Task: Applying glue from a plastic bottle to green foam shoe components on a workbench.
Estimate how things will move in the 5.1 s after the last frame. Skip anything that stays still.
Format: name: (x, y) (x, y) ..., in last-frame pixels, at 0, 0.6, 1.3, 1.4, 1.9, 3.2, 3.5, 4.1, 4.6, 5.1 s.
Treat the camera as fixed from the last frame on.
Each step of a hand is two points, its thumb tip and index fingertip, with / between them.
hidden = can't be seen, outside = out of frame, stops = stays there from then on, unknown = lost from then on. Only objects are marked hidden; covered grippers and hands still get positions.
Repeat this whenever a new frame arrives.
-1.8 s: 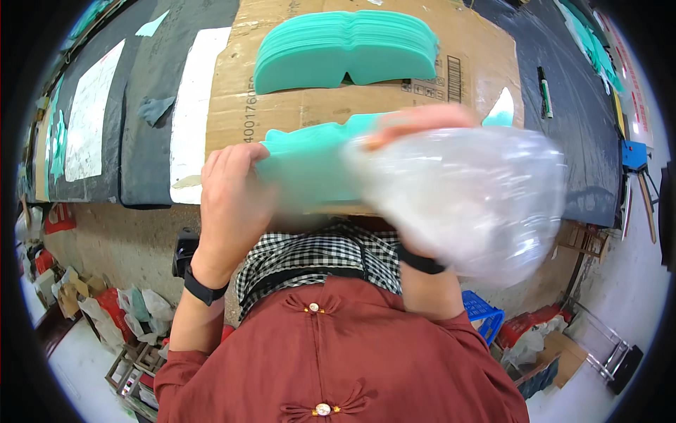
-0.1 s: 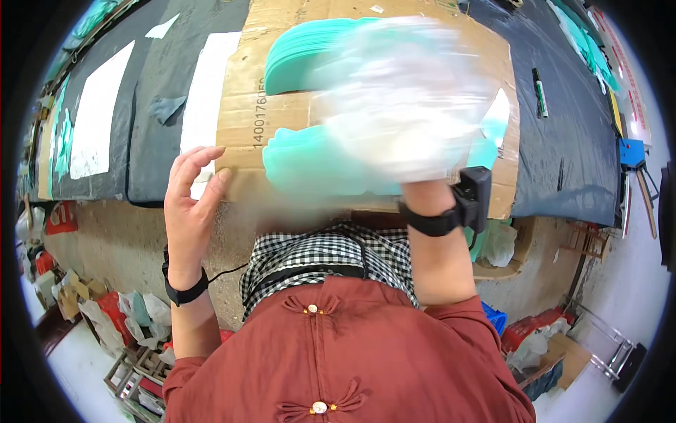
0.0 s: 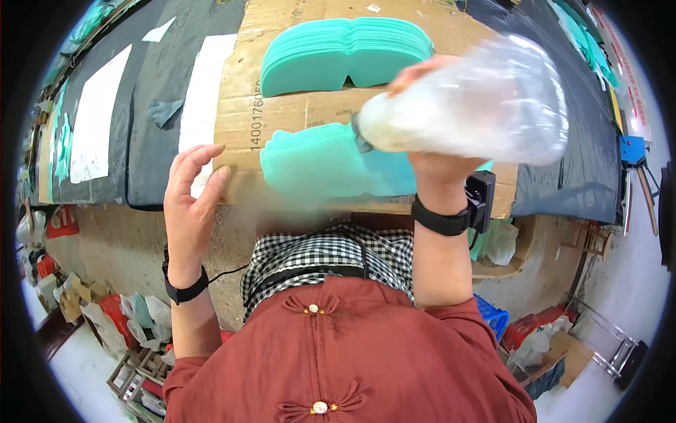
clear plastic glue bottle: (465, 111) (525, 155) (496, 208) (499, 206) (509, 207) (382, 182) (279, 214) (276, 273) (381, 145) (335, 218)
green foam shoe piece: (346, 68) (346, 68) (345, 71) (348, 71) (347, 171) (310, 175) stops
left hand: (223, 173)/(219, 151) (251, 104)/(240, 84) (267, 88)/(255, 70) (266, 90)/(258, 73) (285, 178)/(276, 157) (259, 200)/(263, 177) (235, 215)/(233, 195) (219, 207)/(216, 190) (229, 210)/(227, 193) (230, 214)/(228, 196)
right hand: (424, 100)/(425, 68) (499, 143)/(516, 121) (534, 202)/(487, 167) (532, 204)/(493, 163) (519, 204)/(506, 157) (404, 157)/(369, 119) (255, 172)/(247, 139) (276, 212)/(257, 211) (405, 131)/(371, 97) (307, 150)/(291, 124)

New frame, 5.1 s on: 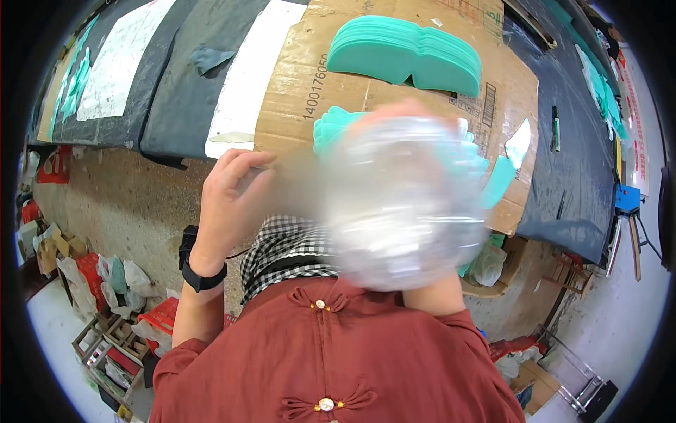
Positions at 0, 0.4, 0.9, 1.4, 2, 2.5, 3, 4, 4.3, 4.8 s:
clear plastic glue bottle: (399, 201) (377, 151) (489, 228) (537, 177) (523, 158) (346, 220) (532, 197) (531, 207) (537, 198) (540, 211)
green foam shoe piece: (410, 68) (410, 68) (410, 68) (410, 68) (410, 68) (410, 68) (410, 68) (383, 161) (411, 163) (386, 160)
left hand: (266, 181)/(266, 161) (270, 174)/(272, 156) (299, 165)/(305, 150) (286, 167)/(288, 151) (263, 170)/(264, 154) (263, 173)/(266, 154) (323, 158)/(326, 128) (332, 157)/(329, 132) (369, 153)/(363, 133) (333, 153)/(356, 146)
right hand: (393, 129)/(370, 102) (441, 140)/(397, 93) (529, 189)/(476, 161) (520, 160)/(537, 156) (520, 147)/(514, 122) (402, 131)/(338, 142) (530, 176)/(534, 166) (534, 198)/(532, 168) (560, 207)/(547, 173) (562, 223)/(547, 170)

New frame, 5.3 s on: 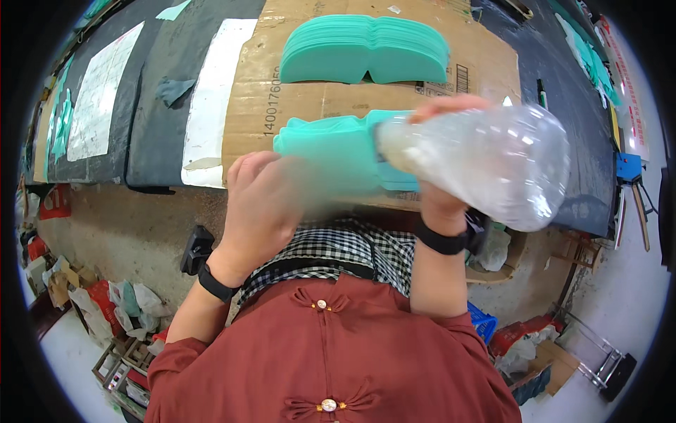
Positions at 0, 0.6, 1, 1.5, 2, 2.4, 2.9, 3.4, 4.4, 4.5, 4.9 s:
clear plastic glue bottle: (475, 157) (483, 166) (346, 102) (316, 173) (410, 142) (211, 138) (498, 198) (478, 166) (189, 185) (212, 211) (514, 204)
left hand: (285, 194)/(307, 172) (285, 192)/(305, 173) (264, 203)/(274, 184) (244, 204)/(249, 188) (257, 193)/(265, 178) (265, 204)/(268, 187) (254, 183)/(269, 167) (290, 187)/(307, 167) (211, 194)/(203, 169) (197, 183)/(195, 165) (196, 142)/(199, 137)
right hand: (459, 157)/(453, 106) (514, 154)/(469, 120) (353, 107)/(337, 74) (318, 90)/(289, 119) (420, 115)/(366, 91) (249, 117)/(250, 93) (490, 181)/(486, 146) (496, 163)/(462, 116) (247, 105)/(222, 129) (260, 116)/(231, 140) (518, 193)/(503, 156)

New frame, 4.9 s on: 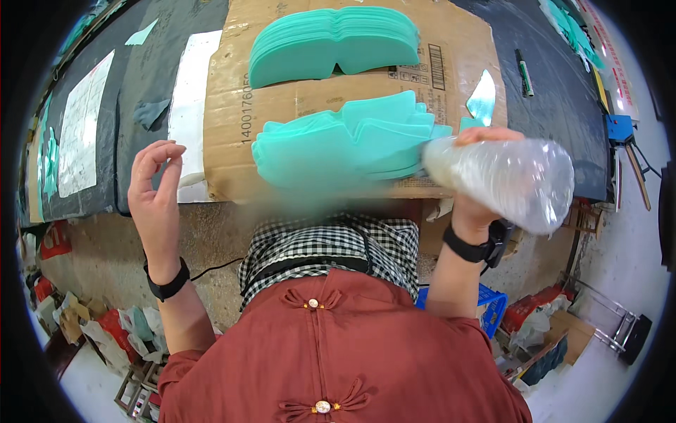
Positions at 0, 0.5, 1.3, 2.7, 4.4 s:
clear plastic glue bottle: (499, 177) (494, 125) (495, 187) (413, 168) (299, 195)
green foam shoe piece: (336, 54) (336, 54) (336, 54) (307, 164) hidden
left hand: (174, 160)/(177, 154) (211, 109)/(211, 91) (253, 66)/(240, 49) (280, 165)/(281, 143) (246, 178)/(240, 146)
right hand: (500, 164)/(481, 128) (466, 119)/(481, 97) (499, 167)/(459, 137) (433, 107)/(367, 91) (293, 112)/(257, 118)

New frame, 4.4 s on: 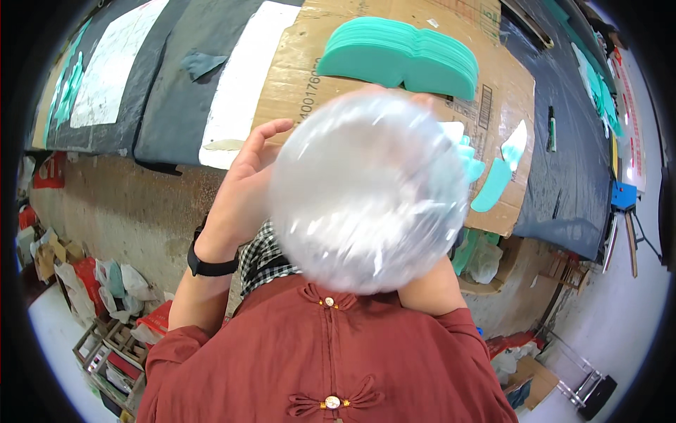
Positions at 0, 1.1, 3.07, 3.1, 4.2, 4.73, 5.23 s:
clear plastic glue bottle: (368, 192) (378, 190) (528, 181) (527, 175) (519, 150) (525, 193) (460, 185)
green foam shoe piece: (401, 70) (401, 70) (402, 169) (408, 169) (415, 164) stops
left hand: (294, 161)/(290, 127) (287, 166)/(288, 122) (327, 165)/(333, 154) (330, 164)/(337, 153) (313, 181)/(338, 164) (310, 181)/(330, 165) (241, 167)/(244, 146)
right hand: (385, 114)/(344, 107) (395, 147)/(383, 121) (515, 162)/(528, 155) (515, 160)/(527, 154) (477, 127)/(502, 118) (515, 154)/(527, 151) (427, 147)/(388, 124)

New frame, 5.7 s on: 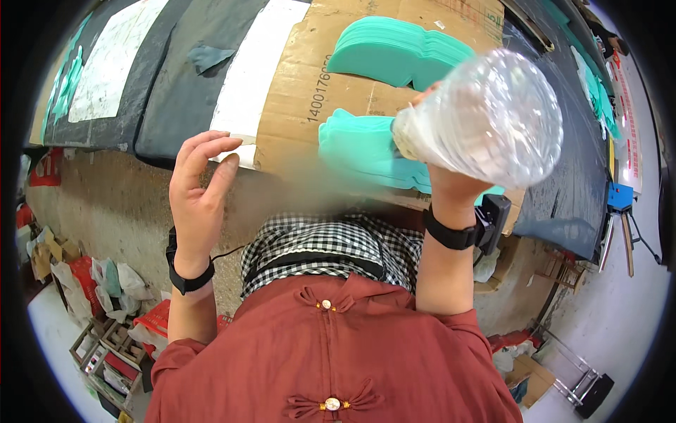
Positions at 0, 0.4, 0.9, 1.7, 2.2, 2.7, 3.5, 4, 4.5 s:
clear plastic glue bottle: (480, 125) (458, 162) (502, 195) (286, 174) (520, 175) (518, 202) (361, 246) (541, 204) (493, 232)
green foam shoe piece: (406, 69) (406, 69) (406, 69) (406, 69) (406, 69) (399, 70) (388, 63) (386, 111) (337, 71)
left hand: (231, 160)/(235, 146) (229, 166)/(232, 150) (236, 154)/(241, 140) (225, 161)/(226, 137) (309, 82)/(307, 59) (344, 68)/(326, 39) (333, 53)/(327, 31) (286, 104)/(282, 72) (210, 103)/(208, 69)
right hand: (471, 125)/(441, 89) (465, 135)/(419, 101) (509, 182)/(476, 136) (333, 114)/(334, 93) (536, 171)/(509, 126) (541, 196)/(542, 193) (391, 153)/(345, 160) (561, 203)/(551, 180) (525, 201)/(465, 164)

